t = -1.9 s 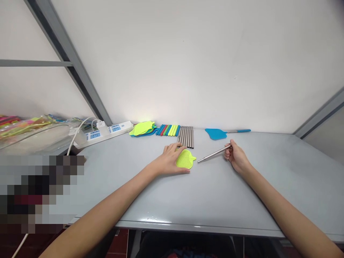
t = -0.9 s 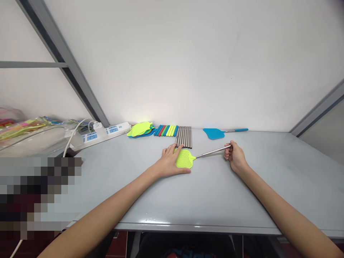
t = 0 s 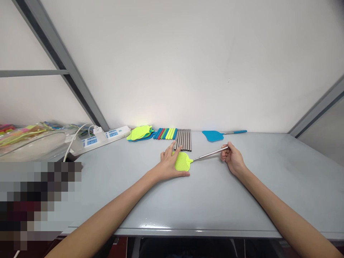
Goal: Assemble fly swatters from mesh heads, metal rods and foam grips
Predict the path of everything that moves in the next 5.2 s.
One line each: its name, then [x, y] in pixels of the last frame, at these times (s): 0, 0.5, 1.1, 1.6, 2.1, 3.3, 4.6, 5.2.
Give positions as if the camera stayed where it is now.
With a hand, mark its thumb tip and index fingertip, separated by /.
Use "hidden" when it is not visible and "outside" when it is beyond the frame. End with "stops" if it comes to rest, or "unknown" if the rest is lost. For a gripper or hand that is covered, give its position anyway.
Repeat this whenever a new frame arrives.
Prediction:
neon yellow mesh swatter head: [181, 161] [182, 158] [182, 163] [185, 168] [181, 167] [181, 166] [187, 181] [181, 183]
left hand: [189, 176]/[184, 146] [191, 168]/[181, 144] [168, 148]/[169, 147] [170, 150]/[171, 151] [171, 151]/[171, 152] [169, 146]/[173, 151] [185, 165]/[186, 158] [182, 162]/[182, 166]

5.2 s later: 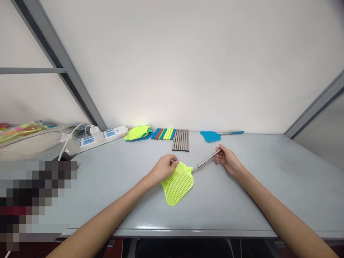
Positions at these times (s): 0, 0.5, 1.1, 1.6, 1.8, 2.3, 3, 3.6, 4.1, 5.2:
neon yellow mesh swatter head: [177, 183] [179, 180] [179, 180] [177, 184] [176, 184] [173, 183] [173, 181] [169, 179] [166, 177] [165, 174]
silver metal rod: [206, 160] [208, 157] [209, 155] [208, 158] [208, 159] [205, 158] [206, 159] [202, 159] [199, 160] [196, 166]
left hand: [179, 162]/[179, 166] [179, 159]/[179, 163] [179, 159]/[179, 162] [181, 159]/[178, 166] [181, 159]/[178, 166] [178, 158]/[175, 165] [178, 157]/[177, 163] [175, 156]/[173, 161] [171, 154]/[171, 159] [171, 154]/[171, 160]
right hand: [220, 144]/[218, 151] [222, 144]/[220, 149] [222, 144]/[220, 149] [224, 142]/[219, 147] [223, 142]/[218, 146] [222, 142]/[216, 149] [221, 143]/[220, 155] [220, 149]/[219, 157] [216, 151]/[218, 165] [210, 164]/[212, 172]

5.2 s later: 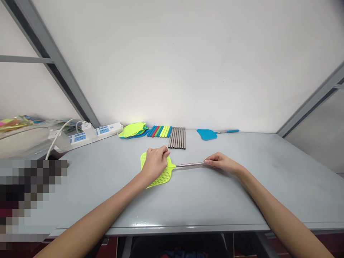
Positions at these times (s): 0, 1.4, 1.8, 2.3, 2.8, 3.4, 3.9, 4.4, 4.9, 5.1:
neon yellow mesh swatter head: [161, 172] [166, 162] [167, 152] [168, 152] [168, 150] [172, 159] [177, 162] [179, 165] [178, 165] [176, 163]
silver metal rod: [192, 164] [197, 155] [202, 151] [202, 154] [203, 152] [200, 164] [199, 169] [202, 171] [200, 171] [197, 170]
left hand: [168, 152]/[167, 158] [170, 147]/[170, 147] [169, 144]/[169, 142] [172, 150]/[172, 148] [173, 149]/[173, 146] [177, 153]/[177, 153] [182, 161]/[181, 159] [184, 164]/[183, 160] [183, 161]/[185, 158] [181, 158]/[183, 157]
right hand: [206, 162]/[208, 170] [211, 153]/[208, 157] [214, 150]/[211, 155] [214, 153]/[210, 157] [216, 151]/[212, 157] [198, 165]/[198, 171] [198, 167]/[203, 178] [200, 168]/[206, 179] [200, 171]/[195, 177] [199, 171]/[196, 177]

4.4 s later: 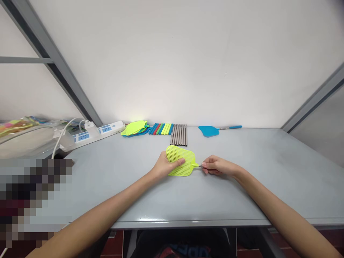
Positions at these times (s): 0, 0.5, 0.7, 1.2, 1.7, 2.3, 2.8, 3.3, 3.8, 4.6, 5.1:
neon yellow mesh swatter head: [181, 161] [179, 161] [178, 159] [169, 156] [172, 158] [173, 159] [174, 145] [185, 126] [184, 129] [197, 113] [262, 137]
silver metal rod: [204, 167] [202, 167] [199, 166] [205, 162] [207, 163] [207, 162] [206, 157] [211, 149] [210, 150] [215, 144] [221, 141]
left hand: [185, 161]/[184, 157] [184, 157]/[186, 155] [183, 154]/[184, 154] [175, 150]/[177, 149] [180, 154]/[180, 152] [180, 153]/[179, 151] [161, 136]/[168, 139] [167, 142]/[163, 135] [166, 138]/[163, 135] [159, 135]/[157, 136] [156, 132]/[160, 138]
right hand: [201, 164]/[208, 175] [201, 167]/[197, 173] [201, 167]/[198, 173] [211, 163]/[208, 170] [213, 165]/[210, 172] [212, 163]/[210, 171] [211, 156]/[207, 164] [212, 148]/[207, 152] [210, 148]/[206, 153] [217, 141]/[210, 144] [220, 140]/[215, 140]

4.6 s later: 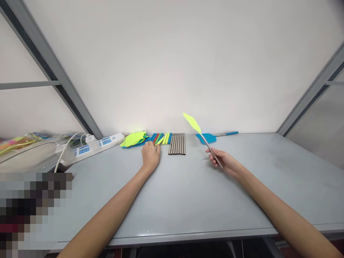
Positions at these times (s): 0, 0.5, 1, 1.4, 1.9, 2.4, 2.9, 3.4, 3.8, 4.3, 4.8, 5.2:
neon yellow mesh swatter head: [192, 123] [255, 143] [261, 147] [265, 150] [259, 146] [257, 146] [262, 148] [249, 146] [249, 147] [249, 149] [249, 148] [242, 142]
silver metal rod: [212, 151] [217, 149] [216, 154] [219, 152] [219, 153] [219, 153] [219, 152] [215, 157] stops
neon yellow foam grip: [161, 140] [166, 139] [183, 152] [185, 152] [185, 154] [187, 154] [188, 154] [193, 164] [193, 164] [194, 166] [193, 167] [196, 169]
left hand: [157, 145]/[156, 146] [154, 143]/[158, 148] [173, 150]/[175, 158] [174, 150]/[177, 158] [175, 151]/[178, 159] [176, 152]/[179, 159] [177, 152]/[180, 160] [193, 166]/[192, 171] [192, 166]/[190, 173] [193, 168]/[192, 173] [193, 168]/[195, 172] [195, 172]/[198, 174]
right hand: [213, 149]/[208, 152] [216, 147]/[212, 148] [216, 147]/[209, 151] [219, 145]/[211, 148] [220, 145]/[212, 148] [219, 146]/[213, 147] [218, 145]/[210, 146] [211, 151]/[204, 154] [210, 152]/[203, 158] [208, 155]/[216, 167] [206, 156]/[215, 167] [208, 151]/[207, 158]

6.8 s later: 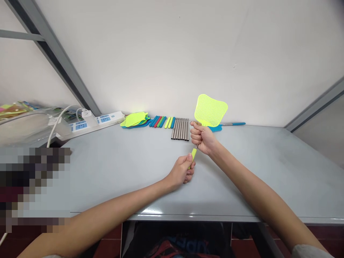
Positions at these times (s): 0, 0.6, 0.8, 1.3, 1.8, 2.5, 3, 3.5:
neon yellow mesh swatter head: [210, 110] [224, 117] [236, 126] [226, 122] [220, 122] [210, 122] [213, 131] [212, 130]
silver metal rod: [197, 145] [205, 143] [204, 145] [204, 148] [200, 148] [198, 151] [193, 152] [195, 156]
neon yellow foam grip: [193, 157] [195, 155] [193, 150] [198, 154] [196, 153] [190, 174] [187, 174] [184, 175]
left hand: [191, 152]/[192, 167] [199, 156]/[193, 166] [194, 153]/[191, 159] [200, 155]/[193, 166] [198, 152]/[195, 163] [198, 157]/[200, 167] [191, 156]/[188, 164] [196, 158]/[195, 166]
right hand: [193, 125]/[195, 125] [202, 130]/[203, 129] [208, 131]/[212, 136] [206, 129]/[210, 140] [201, 132]/[207, 139] [209, 125]/[200, 127] [210, 130]/[203, 136] [213, 133]/[205, 143]

